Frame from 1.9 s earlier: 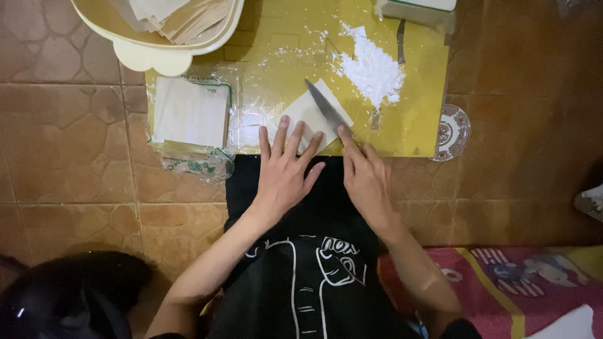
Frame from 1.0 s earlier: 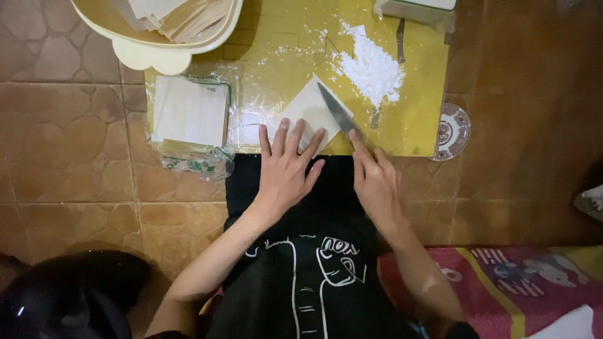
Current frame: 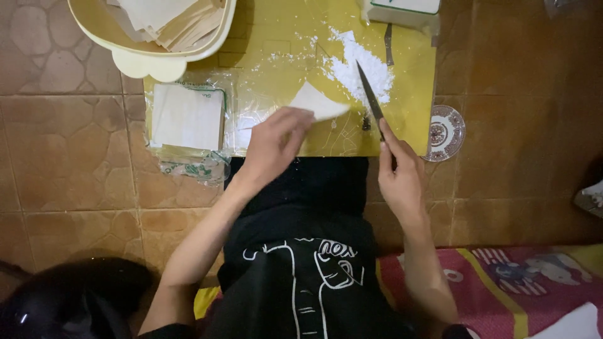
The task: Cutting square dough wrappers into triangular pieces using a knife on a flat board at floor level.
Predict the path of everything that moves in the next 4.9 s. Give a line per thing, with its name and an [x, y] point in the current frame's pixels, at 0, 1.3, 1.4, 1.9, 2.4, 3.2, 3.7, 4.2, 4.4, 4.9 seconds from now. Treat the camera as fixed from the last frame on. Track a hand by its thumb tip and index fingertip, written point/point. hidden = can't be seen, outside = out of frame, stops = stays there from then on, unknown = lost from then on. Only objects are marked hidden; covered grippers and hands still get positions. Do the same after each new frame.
kitchen knife: [374, 104] [323, 122] [326, 118] [332, 116] [341, 112] [326, 128] [331, 123] [332, 117] [334, 115] [341, 117]
left hand: [307, 126]/[318, 123] [309, 159]/[304, 137] [308, 160]/[305, 137] [309, 160]/[305, 136] [309, 159]/[305, 137] [322, 157]/[317, 134] stops
right hand: [386, 147]/[382, 121] [339, 156]/[331, 135] [341, 155]/[333, 133] [345, 152]/[338, 130] [355, 148]/[347, 126] [343, 160]/[334, 141] [345, 155]/[337, 135] [346, 150]/[339, 132] [348, 150]/[341, 130] [355, 150]/[347, 129]

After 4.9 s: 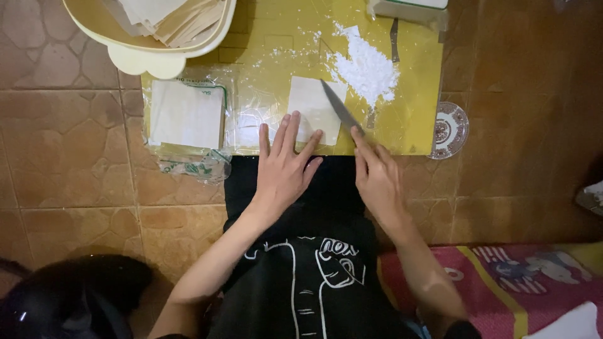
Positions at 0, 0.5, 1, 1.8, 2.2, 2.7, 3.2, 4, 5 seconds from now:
kitchen knife: [345, 116] [352, 115] [336, 120] [340, 117] [334, 121] [371, 103] [318, 132] [327, 126] [334, 126]
square dough wrapper: [317, 111] [316, 111] [318, 116] [318, 117] [317, 116] [309, 122] [308, 109] stops
left hand: [322, 157]/[319, 133] [322, 158]/[320, 134] [316, 160]/[316, 139] [309, 161]/[311, 141] [308, 160]/[311, 139] [294, 133]/[301, 115] [316, 152]/[306, 126] [313, 156]/[306, 132] [312, 155]/[306, 132]
right hand: [359, 150]/[351, 128] [365, 151]/[358, 127] [350, 157]/[343, 130] [355, 151]/[347, 129] [352, 151]/[342, 132] [384, 145]/[380, 120] [337, 166]/[328, 146] [342, 161]/[335, 138] [349, 161]/[340, 137]

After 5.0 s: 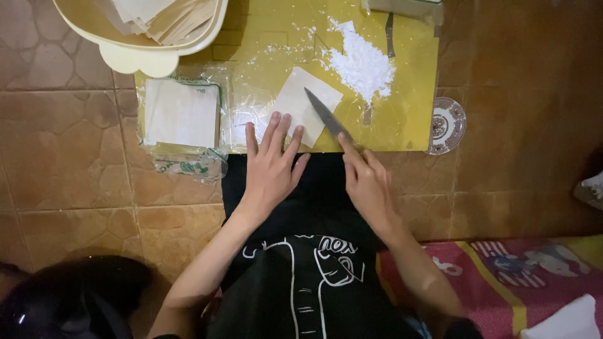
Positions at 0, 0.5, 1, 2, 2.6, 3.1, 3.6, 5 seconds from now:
right hand: [346, 158]/[337, 134] [346, 152]/[338, 131] [339, 155]/[328, 134] [337, 152]/[329, 129] [344, 146]/[337, 122] [346, 147]/[340, 122] [335, 160]/[327, 140] [352, 150]/[344, 127]

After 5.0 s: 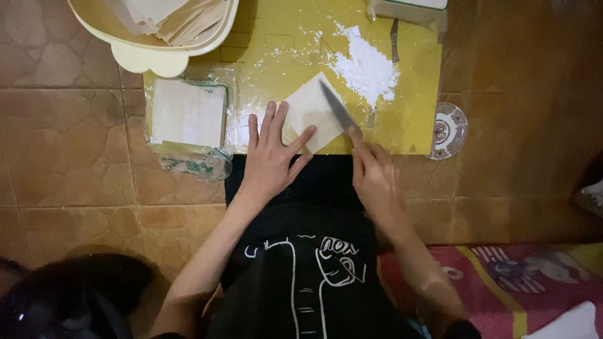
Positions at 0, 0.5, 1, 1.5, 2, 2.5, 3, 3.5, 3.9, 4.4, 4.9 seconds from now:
kitchen knife: [342, 115] [354, 111] [322, 132] [336, 118] [334, 121] [340, 120] [355, 105] [337, 118] [357, 105] [341, 131] [325, 131]
left hand: [314, 154]/[316, 128] [318, 159]/[315, 128] [326, 161]/[311, 134] [324, 158]/[316, 126] [321, 158]/[316, 126] [321, 157]/[316, 126] [316, 157]/[314, 128] [314, 156]/[314, 131] [306, 155]/[314, 131] [323, 161]/[315, 129] [316, 153]/[308, 125]
right hand: [355, 151]/[348, 128] [368, 150]/[361, 126] [340, 170]/[331, 145] [351, 155]/[342, 133] [349, 157]/[342, 135] [353, 155]/[346, 132] [367, 145]/[362, 122] [352, 153]/[344, 132] [371, 143]/[365, 119] [358, 169]/[349, 146] [341, 168]/[335, 145]

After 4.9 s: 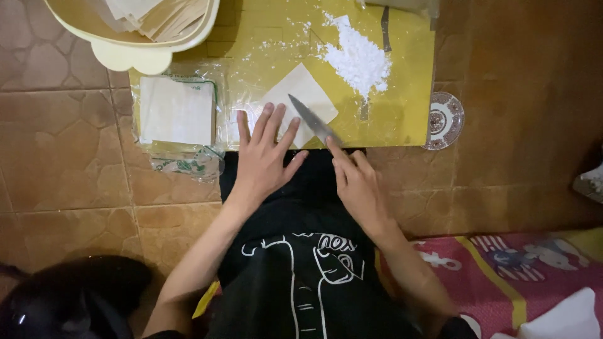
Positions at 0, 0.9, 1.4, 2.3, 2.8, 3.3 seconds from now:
kitchen knife: [318, 126] [345, 107] [329, 110] [376, 100] [382, 101] [306, 123]
square dough wrapper: [298, 105] [297, 104] [298, 105] [306, 112] [292, 94] [305, 105]
left hand: [309, 148]/[299, 121] [309, 149]/[300, 119] [311, 151]/[302, 121] [305, 142]/[300, 139] [280, 113]/[247, 62] [299, 149]/[296, 128]
right hand: [335, 163]/[328, 139] [359, 147]/[354, 123] [345, 147]/[336, 124] [385, 144]/[383, 117] [393, 145]/[390, 117] [326, 156]/[316, 134]

